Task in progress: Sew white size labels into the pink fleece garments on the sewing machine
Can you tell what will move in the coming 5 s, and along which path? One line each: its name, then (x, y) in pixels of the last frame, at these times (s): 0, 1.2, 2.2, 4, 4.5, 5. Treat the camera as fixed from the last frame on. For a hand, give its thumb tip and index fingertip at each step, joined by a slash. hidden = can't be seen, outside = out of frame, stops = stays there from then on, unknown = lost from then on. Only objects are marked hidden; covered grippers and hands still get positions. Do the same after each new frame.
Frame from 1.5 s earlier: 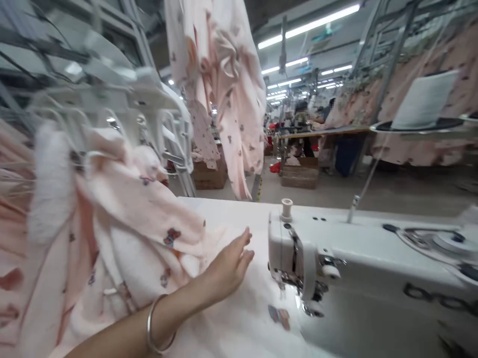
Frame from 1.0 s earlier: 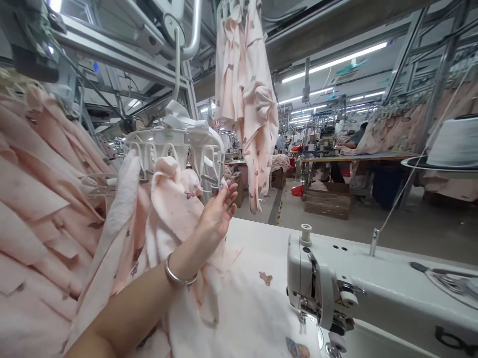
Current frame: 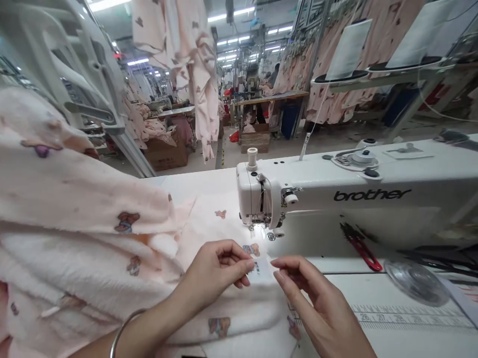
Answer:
pink fleece garment with bear print: (142, 259) (171, 254) (168, 253) (169, 240) stops
white size label: (261, 268) (259, 254) (258, 253) (250, 238) (250, 235) (251, 231)
left hand: (256, 260)/(248, 263) (255, 251)/(253, 256) (252, 280)/(262, 261) (239, 259)/(253, 245) (238, 254)/(251, 242) (238, 248)/(249, 237)
right hand: (282, 271)/(278, 271) (274, 280)/(267, 262) (273, 281)/(265, 262) (280, 253)/(257, 235) (281, 267)/(256, 242) (278, 272)/(259, 241)

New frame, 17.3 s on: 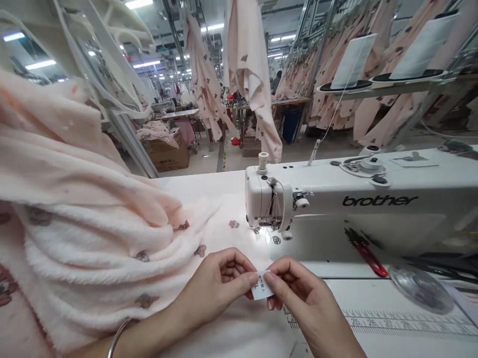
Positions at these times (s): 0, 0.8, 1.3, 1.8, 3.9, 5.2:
pink fleece garment with bear print: (127, 249) (160, 257) (172, 251) (176, 250) (175, 240) (180, 235)
white size label: (261, 285) (248, 251) (262, 258) (262, 258) (259, 248) (258, 247)
left hand: (262, 274)/(253, 279) (248, 248)/(246, 251) (262, 253)/(257, 257) (260, 253)/(256, 257) (250, 277)/(259, 255) (249, 277)/(260, 254)
right hand: (267, 271)/(269, 286) (275, 303)/(267, 289) (272, 289)/(271, 267) (272, 288)/(270, 263) unknown

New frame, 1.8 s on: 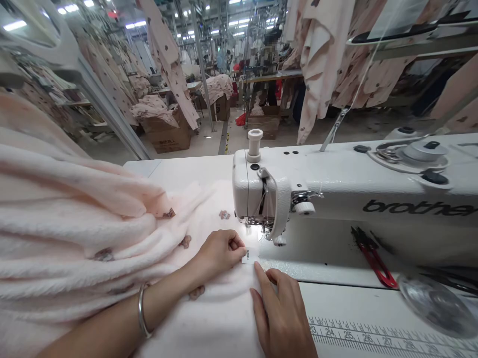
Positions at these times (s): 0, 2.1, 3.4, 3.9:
pink fleece garment with bear print: (142, 249) (137, 241) (140, 237) (140, 235)
white size label: (249, 256) (247, 245) (246, 243) (244, 234)
left hand: (247, 250)/(243, 254) (233, 276)/(246, 251) (232, 275)/(247, 251) (231, 268)/(244, 242)

